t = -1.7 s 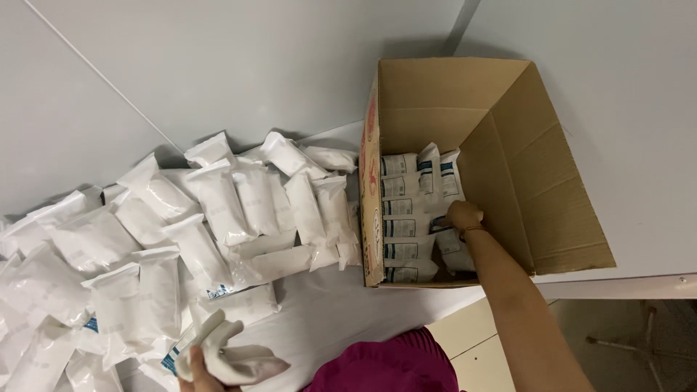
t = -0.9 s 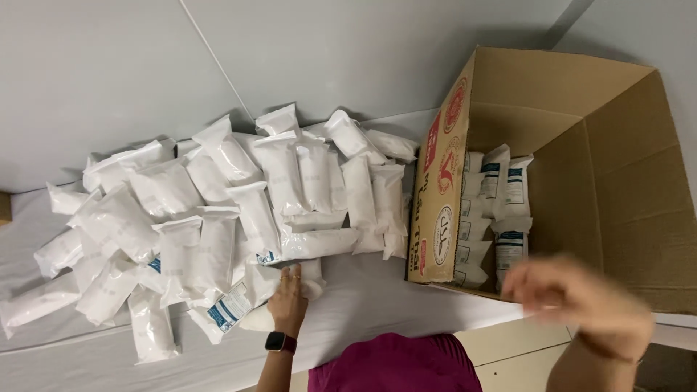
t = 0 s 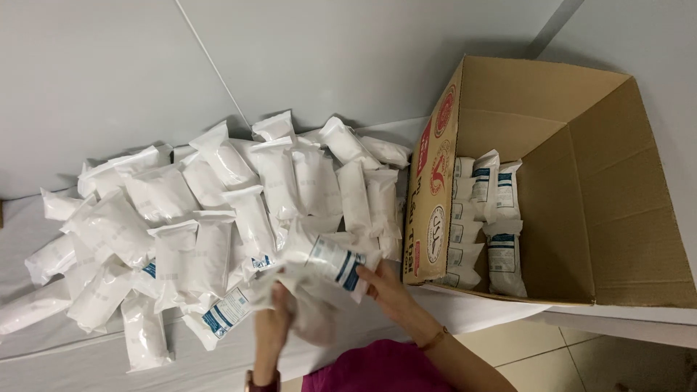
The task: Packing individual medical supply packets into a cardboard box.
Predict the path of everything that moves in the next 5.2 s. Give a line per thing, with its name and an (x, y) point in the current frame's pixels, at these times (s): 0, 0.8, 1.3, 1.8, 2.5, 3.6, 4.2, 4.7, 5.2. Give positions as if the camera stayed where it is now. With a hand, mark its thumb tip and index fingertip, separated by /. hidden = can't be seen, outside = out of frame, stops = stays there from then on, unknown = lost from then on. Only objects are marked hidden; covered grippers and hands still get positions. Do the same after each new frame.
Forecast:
white wiping cloth: (305, 307) (324, 278) (324, 269) (341, 288) (333, 294) hidden hidden (245, 319) (253, 348)
white packet with blue label: (332, 261) (324, 262) (324, 257) (320, 257) (313, 265) (372, 328) (501, 249) (490, 247) (485, 258)
left hand: (279, 289)/(290, 287) (329, 275)/(306, 242) (314, 272)/(295, 245) (334, 281)/(301, 255) (313, 292)/(283, 258) unknown
right hand: (360, 267)/(360, 258) (349, 271)/(334, 245) (358, 262)/(335, 246) (340, 288)/(331, 266) (343, 293)/(331, 264) (429, 360)/(393, 300) (489, 252)/(508, 246) (480, 261)/(504, 251) (566, 190)/(571, 201)

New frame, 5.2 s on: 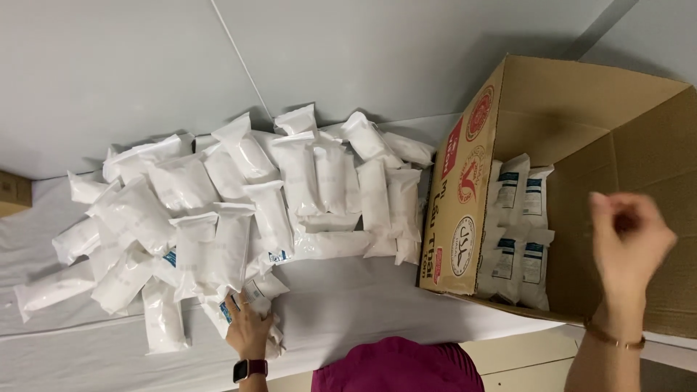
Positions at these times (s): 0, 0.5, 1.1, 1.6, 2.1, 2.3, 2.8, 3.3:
white wiping cloth: (265, 332) (305, 310) (316, 284) (358, 255) (391, 283) (362, 256) (311, 243) (356, 269)
white packet with blue label: (245, 302) (317, 291) (372, 270) (358, 279) (366, 242) (364, 265) (366, 253) (351, 242)
left hand: (275, 313)/(240, 289) (316, 319)/(304, 279) (322, 297)/(314, 269) (363, 260)/(358, 234) (392, 305)/(383, 269) (373, 262)/(350, 238) (301, 257)/(304, 243) (367, 286)/(360, 249)
right hand: (599, 195)/(602, 207) (398, 325)/(395, 309) (387, 277)/(377, 268) (391, 273)/(371, 260) (388, 244)/(353, 245) (368, 254)/(352, 245) (380, 250)/(346, 246) (372, 243)/(356, 229)

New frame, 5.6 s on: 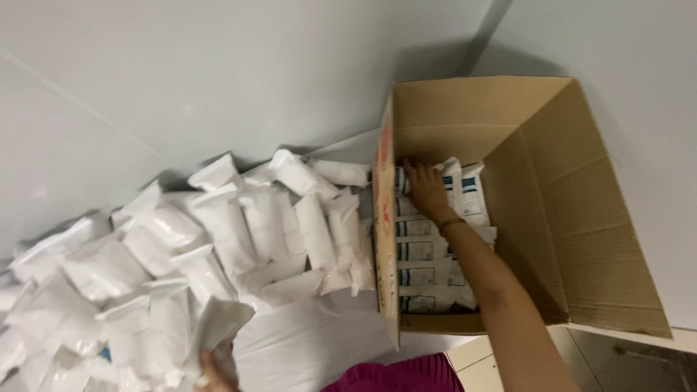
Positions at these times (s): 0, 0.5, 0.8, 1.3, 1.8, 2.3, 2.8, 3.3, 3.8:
white wiping cloth: hidden (258, 315) (257, 328) (262, 331) (236, 349) (285, 310) (272, 300) (277, 287) (285, 306)
white packet with blue label: (289, 290) (288, 290) (293, 295) (305, 290) (324, 313) (309, 271) (321, 305) (321, 306) (315, 285)
right hand: (406, 191)/(407, 159) (426, 192)/(431, 161) outside (322, 323)/(317, 308) (333, 280)/(306, 302) (327, 281)/(307, 286) (303, 299)/(286, 290) (314, 285)/(291, 297) (306, 296)/(287, 289)

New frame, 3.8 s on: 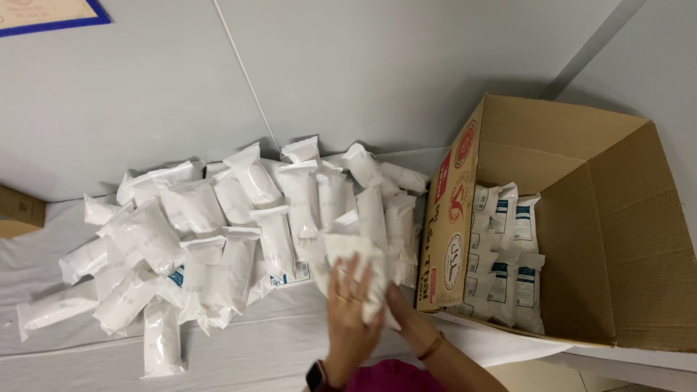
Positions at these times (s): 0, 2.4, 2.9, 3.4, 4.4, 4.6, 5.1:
white wiping cloth: (354, 270) hidden (315, 286) (361, 251) (349, 255) (343, 282) (310, 308)
white packet with blue label: (365, 272) (477, 224) (476, 216) (482, 213) stops
white packet with blue label: (371, 217) (371, 217) (371, 217) (369, 212) (360, 205) (353, 224) (374, 252)
right hand: (362, 275)/(342, 268) (465, 235)/(454, 214) (457, 225)/(457, 202) (494, 220)/(497, 195) (415, 261)/(388, 254) (395, 260)/(378, 259) (393, 241)/(360, 239)

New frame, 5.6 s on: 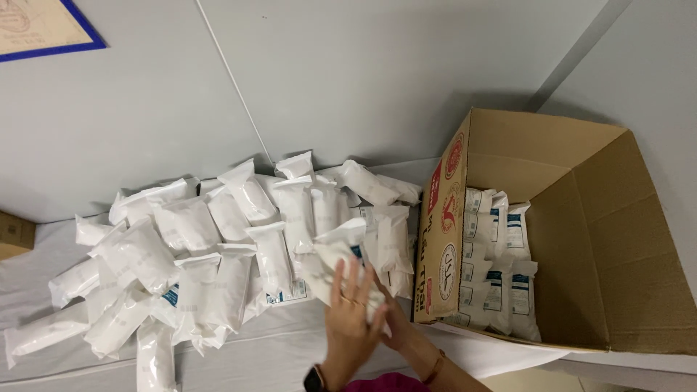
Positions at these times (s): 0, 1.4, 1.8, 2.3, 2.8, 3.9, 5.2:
white wiping cloth: (343, 278) (334, 265) (377, 297) (354, 275) (337, 291) (357, 290) (302, 333)
white packet with blue label: (354, 256) (358, 293) (367, 266) (360, 271) (362, 291) (356, 265) (449, 232)
left hand: (384, 299)/(362, 266) (367, 283)/(354, 255) (397, 327)/(392, 292) (372, 302)/(363, 271) (337, 305)/(331, 277) (381, 318)/(367, 289) (289, 340)/(290, 331)
right hand: (363, 302)/(363, 273) (375, 293)/(359, 285) (387, 284)/(360, 284) (374, 291)/(356, 269) (385, 294)/(364, 279) (361, 308)/(354, 282) (459, 248)/(434, 219)

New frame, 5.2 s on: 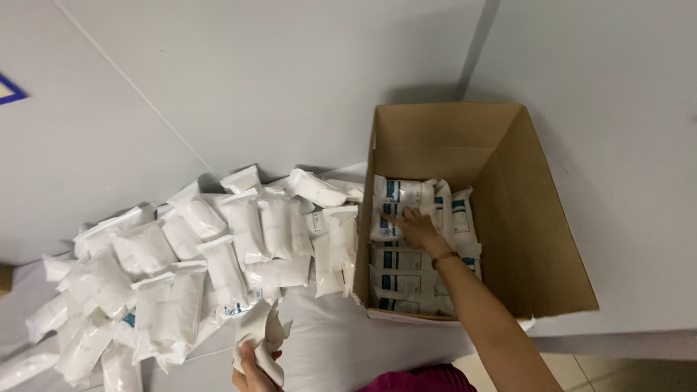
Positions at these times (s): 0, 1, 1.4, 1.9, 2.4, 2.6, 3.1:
white wiping cloth: (259, 338) (181, 353) (203, 345) outside (223, 326) (222, 308) (227, 318)
white packet with blue label: (186, 305) (186, 305) (191, 307) (237, 314) (239, 310) (257, 332) (260, 322)
left hand: (243, 346)/(249, 337) (215, 333)/(164, 323) (192, 330)/(183, 323) (206, 382)/(218, 360) (236, 328)/(216, 302) (227, 304)/(211, 280) (239, 312)/(220, 289)
right hand: (411, 236)/(383, 212) (442, 252)/(444, 240) (287, 345)/(285, 330) (256, 303)/(237, 311) (259, 327)/(255, 306) (270, 314)/(265, 300) (269, 331)/(267, 302)

